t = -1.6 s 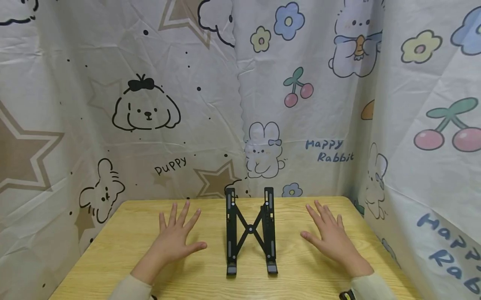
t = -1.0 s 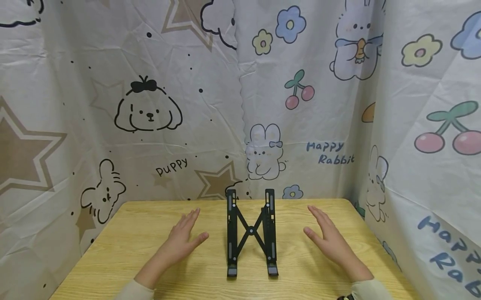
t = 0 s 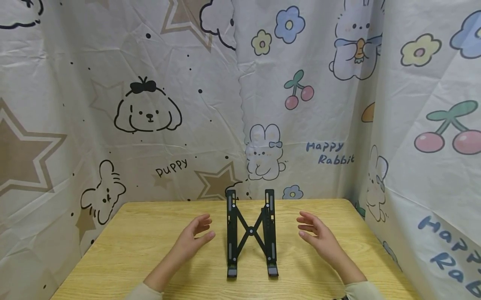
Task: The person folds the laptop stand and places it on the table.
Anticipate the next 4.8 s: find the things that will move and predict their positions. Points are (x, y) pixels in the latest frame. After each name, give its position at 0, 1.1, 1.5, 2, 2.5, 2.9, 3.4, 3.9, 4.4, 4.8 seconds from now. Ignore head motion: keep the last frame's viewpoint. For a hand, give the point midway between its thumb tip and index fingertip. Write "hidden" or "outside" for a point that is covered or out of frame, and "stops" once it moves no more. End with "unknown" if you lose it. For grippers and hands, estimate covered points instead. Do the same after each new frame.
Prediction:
left hand: (214, 221) (224, 225) (226, 226) (227, 227) (228, 228) (229, 228) (229, 230) (230, 230) (233, 229) (236, 228)
right hand: (296, 219) (282, 223) (276, 225) (273, 227) (273, 229) (273, 229) (272, 228) (268, 228) (265, 228) (262, 228)

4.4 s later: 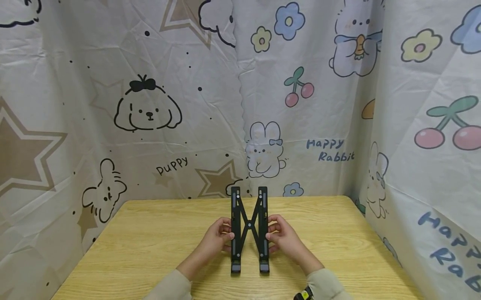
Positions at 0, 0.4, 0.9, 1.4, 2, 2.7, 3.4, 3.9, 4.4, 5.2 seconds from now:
left hand: (234, 226) (236, 226) (239, 226) (242, 226) (244, 225) (245, 230) (241, 245) (244, 256) (245, 257) (242, 253)
right hand: (265, 225) (263, 225) (260, 225) (258, 224) (257, 224) (258, 227) (269, 202) (261, 189) (257, 189) (263, 189)

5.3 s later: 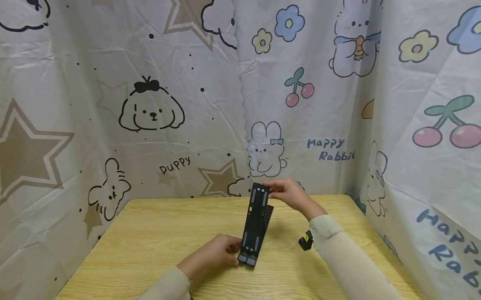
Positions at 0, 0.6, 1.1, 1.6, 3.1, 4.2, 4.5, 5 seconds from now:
left hand: (242, 250) (237, 244) (232, 238) (233, 238) (237, 241) (235, 234) (244, 221) (251, 220)
right hand: (265, 188) (268, 190) (271, 191) (272, 190) (272, 193) (273, 197) (276, 199) (281, 211)

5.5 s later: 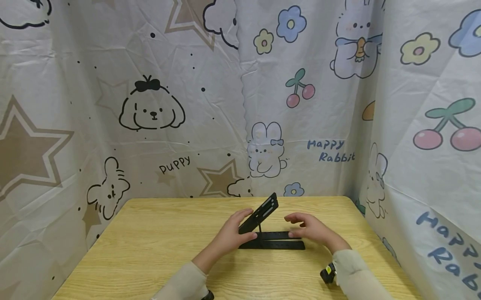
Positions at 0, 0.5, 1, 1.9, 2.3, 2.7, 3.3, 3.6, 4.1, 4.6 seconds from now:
left hand: (254, 220) (255, 220) (256, 218) (254, 219) (253, 217) (251, 216) (248, 215) (248, 214) stops
right hand: (285, 223) (285, 234) (288, 236) (289, 237) (287, 239) (286, 242) (281, 248) (278, 251) (278, 247) (282, 237)

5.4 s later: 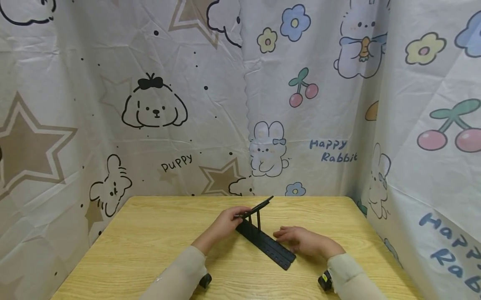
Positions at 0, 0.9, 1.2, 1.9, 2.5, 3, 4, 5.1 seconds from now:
black folding laptop stand: (259, 232) (258, 233) (257, 234) (255, 234) (253, 235) (250, 234) stops
right hand: (282, 241) (275, 251) (273, 252) (268, 254) (262, 255) (259, 257) (255, 254) (260, 221)

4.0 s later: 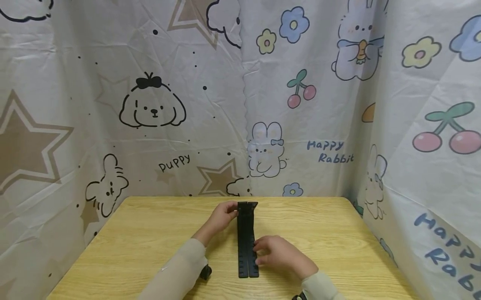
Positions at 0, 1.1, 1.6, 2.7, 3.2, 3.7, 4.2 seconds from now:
left hand: (241, 209) (237, 214) (239, 219) (240, 219) (240, 215) (239, 213) (238, 210)
right hand: (253, 254) (258, 221) (253, 221) (253, 222) (253, 218) (251, 214) (252, 211)

